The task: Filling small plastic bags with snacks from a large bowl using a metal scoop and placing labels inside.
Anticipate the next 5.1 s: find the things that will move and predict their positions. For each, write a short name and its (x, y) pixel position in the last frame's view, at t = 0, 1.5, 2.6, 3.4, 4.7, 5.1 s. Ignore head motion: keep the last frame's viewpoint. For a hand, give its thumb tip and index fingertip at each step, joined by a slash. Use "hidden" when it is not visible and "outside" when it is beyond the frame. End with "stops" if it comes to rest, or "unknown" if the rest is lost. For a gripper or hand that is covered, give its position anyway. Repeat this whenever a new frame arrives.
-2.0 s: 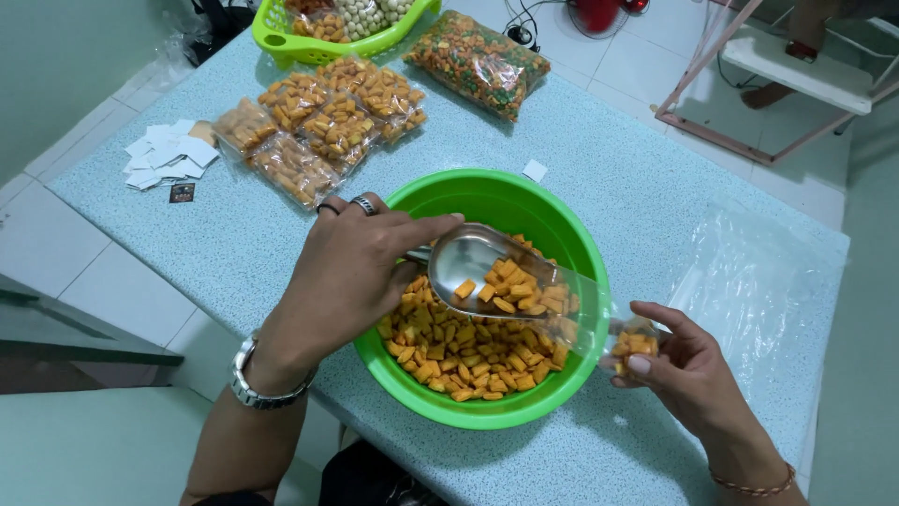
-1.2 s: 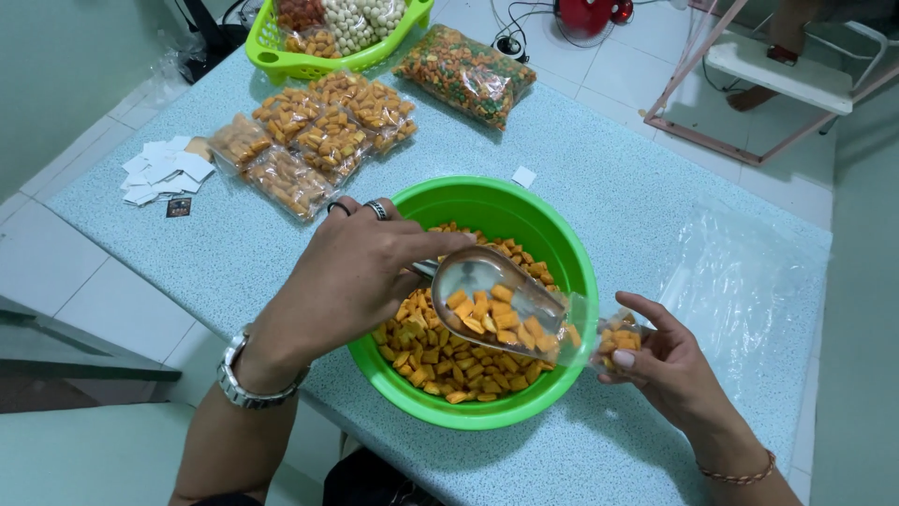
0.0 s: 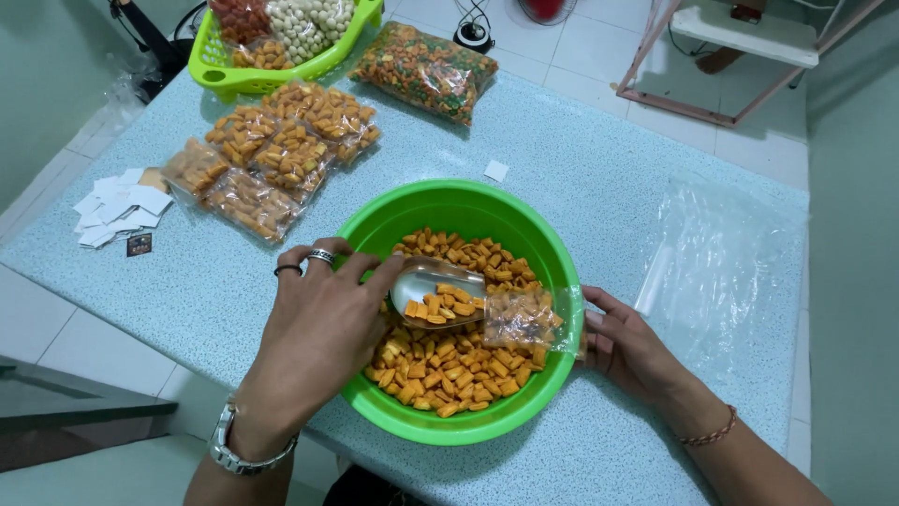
small clear plastic bag of orange snacks: (534, 320) (596, 314) (591, 354) (588, 335) (563, 330) (579, 315)
left hand: (381, 314)/(404, 259) (623, 344)/(640, 263) (546, 366)/(594, 393) (563, 357)/(566, 352) (498, 381)/(525, 343) (536, 292)/(566, 278)
right hand: (588, 317)/(568, 296) (633, 368)/(661, 311) (621, 381)/(636, 334) (627, 355)/(628, 354) (596, 387)/(632, 305) (581, 386)/(636, 266)

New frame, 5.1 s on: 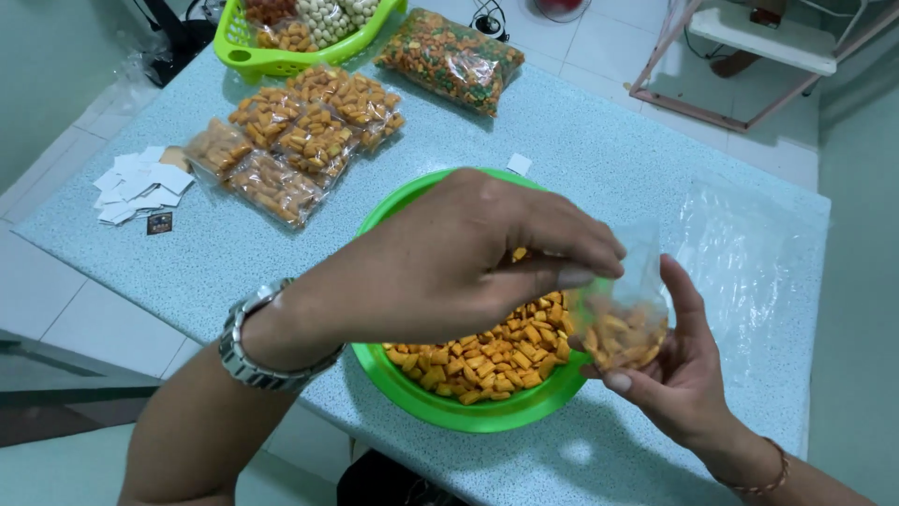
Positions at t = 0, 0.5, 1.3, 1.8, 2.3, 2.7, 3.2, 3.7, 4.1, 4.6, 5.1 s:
metal scoop: (449, 269) (449, 269) (377, 247) (425, 261) (442, 241) (456, 230) (426, 235) (459, 271) stops
small clear plastic bag of orange snacks: (620, 309) (599, 262) (580, 281) (586, 285) (590, 285) (589, 284) (599, 272) (604, 274) (541, 262) (493, 175) (496, 174)
left hand: (597, 281)/(627, 269) (440, 276)/(431, 217) (324, 284)/(331, 225) (352, 292)/(369, 239) (361, 264)/(374, 226) (383, 257)/(386, 216) (362, 286)/(367, 223) (432, 302)/(418, 284) (529, 270)/(529, 252) (513, 132)/(513, 150) (479, 237)/(490, 167)
right hand: (610, 382)/(669, 263) (616, 321)/(651, 232) (611, 311)/(613, 236) (610, 311)/(609, 241) (610, 315)/(611, 244) (610, 318)/(611, 244) (621, 309)/(629, 239) (641, 333)/(635, 249) (573, 336)/(625, 213) (492, 251)/(491, 189) (480, 235)/(472, 208)

